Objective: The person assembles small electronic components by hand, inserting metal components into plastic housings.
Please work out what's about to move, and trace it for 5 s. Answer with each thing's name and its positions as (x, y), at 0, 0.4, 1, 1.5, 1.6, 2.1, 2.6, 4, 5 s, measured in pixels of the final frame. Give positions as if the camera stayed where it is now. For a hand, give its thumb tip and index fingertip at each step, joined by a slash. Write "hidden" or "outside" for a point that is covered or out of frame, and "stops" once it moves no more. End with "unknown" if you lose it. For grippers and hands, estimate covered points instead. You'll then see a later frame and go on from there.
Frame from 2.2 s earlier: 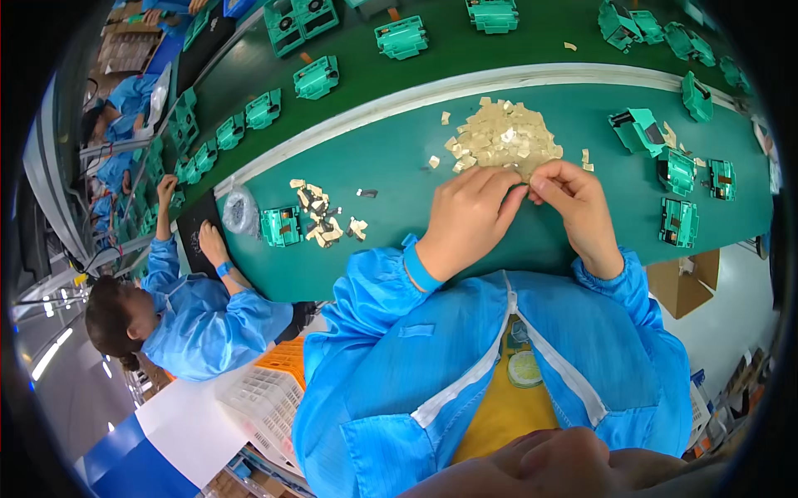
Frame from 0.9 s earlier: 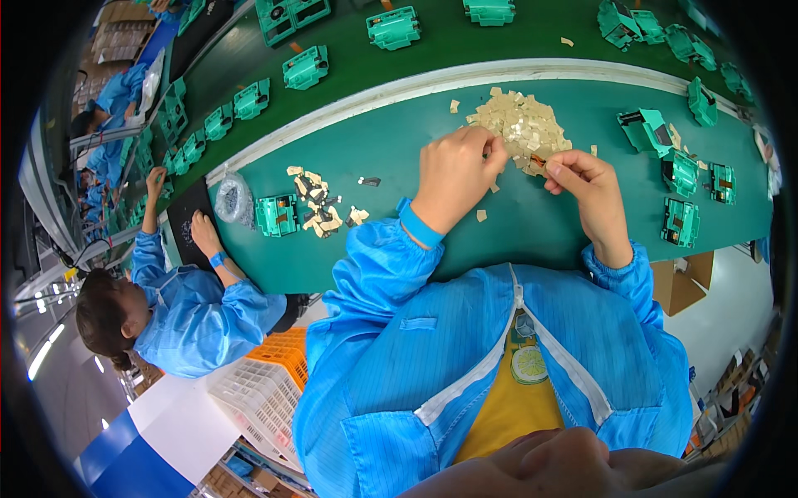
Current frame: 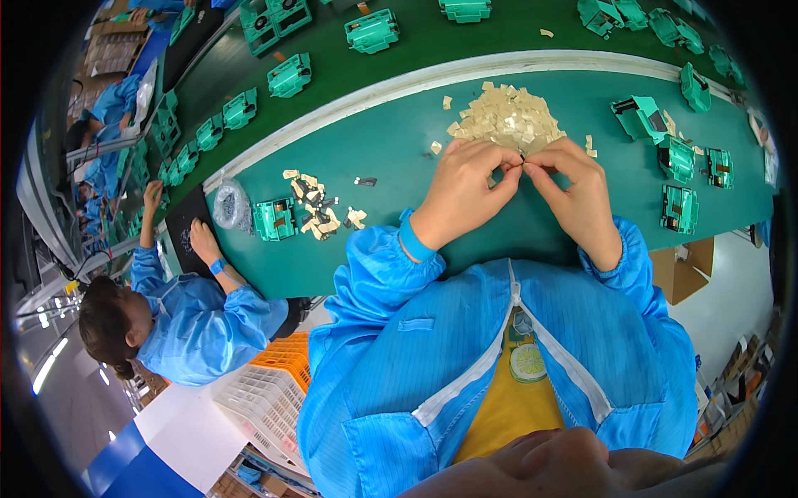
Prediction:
small black flex strip: (522, 161) (523, 165) (505, 150) (498, 147) (495, 145) (505, 129) (514, 113) (546, 215) (553, 212)
green plastic housing: (598, 15) (598, 15) (598, 15) (598, 15) (598, 15) (564, 4) (497, 219) (517, 187) (532, 183)
left hand: (515, 171)/(514, 162) (513, 177)/(513, 171) (492, 158)/(495, 149) (477, 156)/(486, 148) (474, 161)/(485, 147) (469, 166)/(466, 146) (496, 229)/(517, 193) (519, 222)/(525, 176) (527, 217)/(531, 176)
right hand: (532, 167)/(533, 161) (533, 174)/(533, 165) (529, 126)/(531, 130) (499, 133)/(511, 155) (496, 136)/(507, 156) outside (536, 155)/(530, 122) (542, 217)/(554, 216) (546, 216)/(556, 215)

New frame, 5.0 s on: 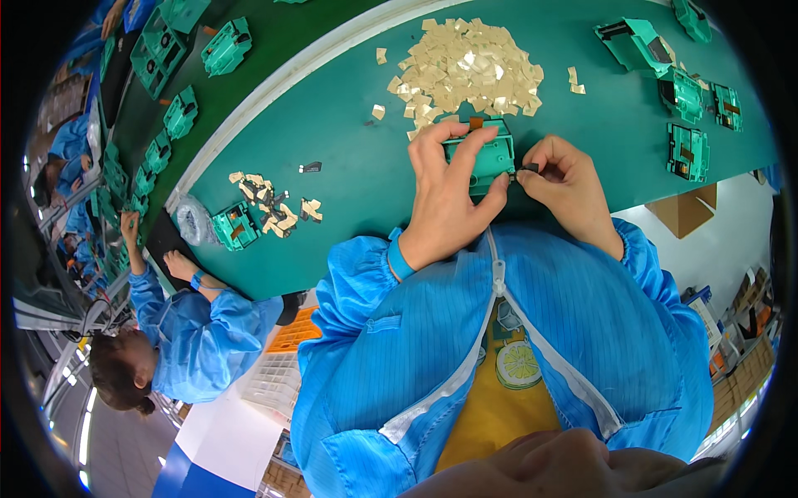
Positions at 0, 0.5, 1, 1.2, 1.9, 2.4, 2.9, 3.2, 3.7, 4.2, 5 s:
small black flex strip: (526, 169) (531, 164) (527, 179) (521, 179) (533, 174) (543, 170) (548, 166) (556, 161) hidden hidden hidden
green plastic housing: (483, 157) (496, 153) (521, 157) (520, 156) (538, 148) (553, 142) (564, 133) (574, 128) (569, 119) outside outside
small black flex strip: (311, 167) (311, 167) (311, 167) (311, 167) (311, 167) (311, 167) (311, 167) (311, 167) (311, 167) (311, 167) (367, 121)
left hand: (494, 180)/(491, 131) (509, 184)/(501, 126) (504, 195)/(507, 135) (501, 192)/(505, 136) (512, 187)/(516, 132) (521, 186)/(528, 129) (527, 180)/(535, 122) (537, 176)/(543, 118) (543, 161)/(540, 110) (419, 131)/(405, 107) (353, 140)/(345, 141)
right hand: (518, 176)/(530, 172) (534, 166)/(545, 165) (531, 181)/(538, 184) (533, 186)/(539, 187) (545, 182)/(553, 182) (555, 180)/(562, 184) (560, 175)/(567, 178) (570, 162)/(584, 157) (574, 147)/(584, 128) outside (447, 93)/(440, 92)

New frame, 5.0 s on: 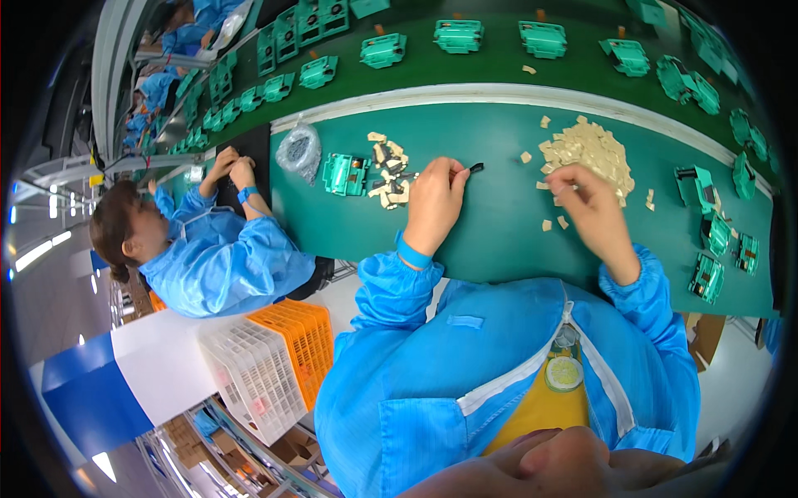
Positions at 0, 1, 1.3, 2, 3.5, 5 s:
small black flex strip: (475, 168) (596, 197) (590, 201) (591, 190) (588, 197) hidden
left hand: (467, 176)/(461, 173) (587, 200)/(596, 190) (575, 208)/(584, 197) (572, 168)/(575, 160) (578, 203)/(587, 190) (563, 197)/(575, 187)
right hand: (557, 177)/(551, 174) (600, 207)/(608, 183) (595, 204)/(605, 178) (605, 197)/(608, 172) (594, 204)/(596, 199) (602, 120)/(605, 124)

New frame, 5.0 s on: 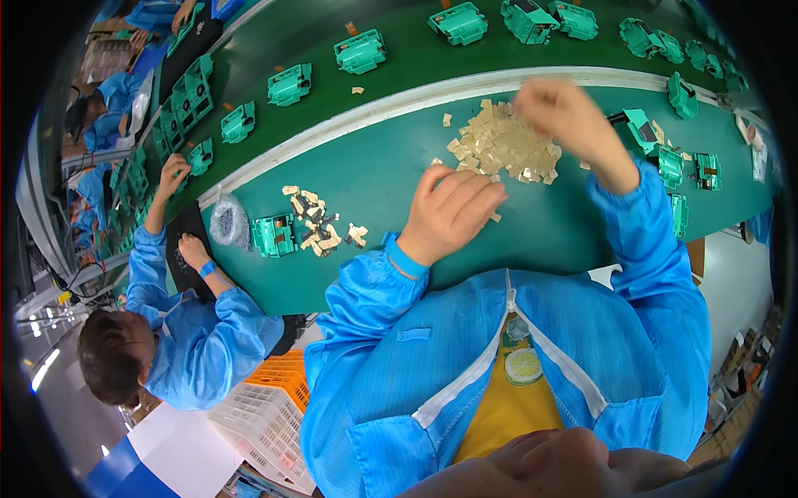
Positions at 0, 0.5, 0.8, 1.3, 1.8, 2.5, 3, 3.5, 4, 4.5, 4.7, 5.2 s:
small black flex strip: hidden (497, 77) (517, 120) (553, 228) (552, 225) (553, 218) (555, 217) (559, 217) (560, 216) (556, 217) (552, 224) (545, 223)
green plastic housing: (527, 21) (527, 155) (524, 199) (526, 200) (528, 201) (532, 197) (535, 196) (539, 194) (540, 195) (543, 194) stops
left hand: (489, 197)/(497, 186) (465, 194)/(459, 183) (506, 231)/(520, 189) (529, 237)/(531, 185) (528, 232)/(532, 183) (529, 226)/(533, 183) (532, 224)/(535, 183) (532, 223)/(538, 181) (535, 224)/(539, 181) (542, 227)/(542, 180) (539, 237)/(539, 183) (527, 237)/(536, 185)
right hand: (512, 102)/(517, 104) (534, 142)/(506, 77) (534, 169)/(528, 132) (556, 229)/(558, 232) (549, 228)/(560, 231) (547, 225)/(559, 225) (550, 222)/(560, 224) (554, 222)/(564, 223) (554, 221)/(564, 222) (562, 218)/(572, 217) (560, 219)/(568, 221) (554, 230)/(562, 233)

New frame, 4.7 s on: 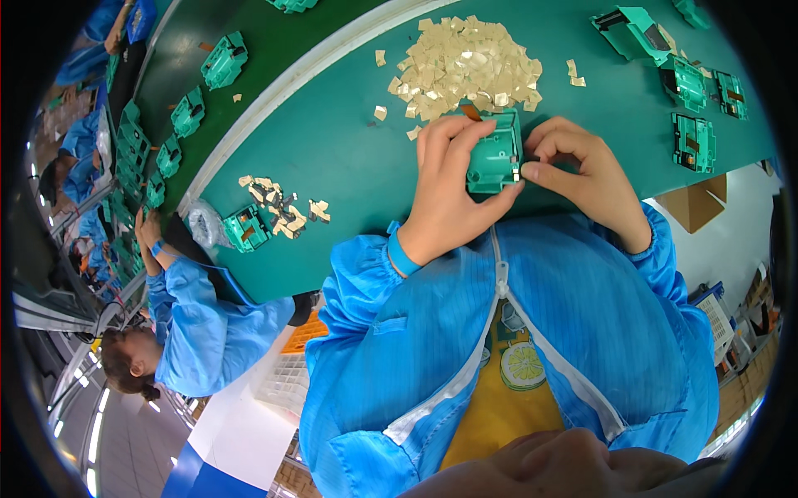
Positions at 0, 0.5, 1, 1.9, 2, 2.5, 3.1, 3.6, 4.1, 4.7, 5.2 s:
small black flex strip: (520, 172) (506, 176) (503, 173) hidden hidden hidden hidden hidden hidden hidden hidden
green plastic housing: (494, 153) (493, 154) (493, 150) (433, 150) (389, 40) outside (224, 31) stops
small black flex strip: hidden hidden hidden hidden hidden hidden (292, 211) (278, 201) (403, 124) (470, 110) (487, 91)
left hand: (508, 187)/(491, 124) (489, 193)/(486, 130) (483, 187)/(481, 127) (462, 168)/(421, 109) (417, 159)/(368, 116) (317, 200)/(306, 197) (290, 215)/(289, 214) (276, 214)/(270, 209) (395, 122)/(390, 102) (458, 121)/(459, 110) (416, 86)/(412, 74)
right hand: (528, 166)/(541, 165) (519, 184)/(532, 185) (517, 183)/(530, 182) (491, 101)/(475, 79) (441, 11)/outside outside (352, 170)/(351, 166) (306, 194)/(308, 192) (420, 128)/(409, 120) (481, 113)/(475, 109) (503, 96)/(490, 89)

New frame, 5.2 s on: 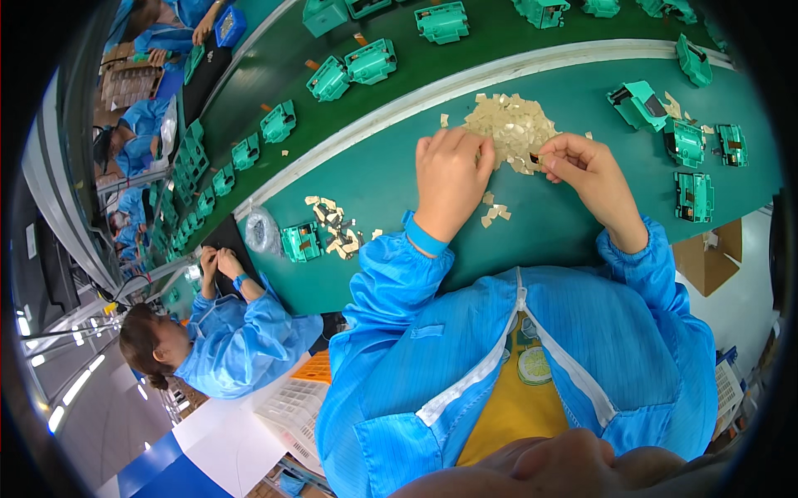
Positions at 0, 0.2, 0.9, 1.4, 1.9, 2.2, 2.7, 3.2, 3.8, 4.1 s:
small black flex strip: (536, 158) (527, 162) (525, 169) (524, 163) (523, 174) (527, 177) (527, 180) (532, 173) (514, 161) (505, 150)
left hand: (484, 148)/(482, 139) (521, 170)/(524, 147) (509, 164)/(503, 141) (507, 167)/(503, 157) (512, 181)/(516, 171) (514, 185)/(520, 175) (514, 186)/(518, 179) (483, 152)/(480, 152) (501, 152)/(510, 176) (489, 153)/(489, 161)
right hand: (547, 163)/(538, 157) (540, 161)/(531, 152) (531, 163)/(525, 156) (528, 172)/(520, 160) (531, 180)/(525, 172) (535, 183)/(531, 175) (534, 184)/(530, 178) (540, 183)/(535, 177) (537, 171)/(523, 159) (517, 152)/(515, 142)

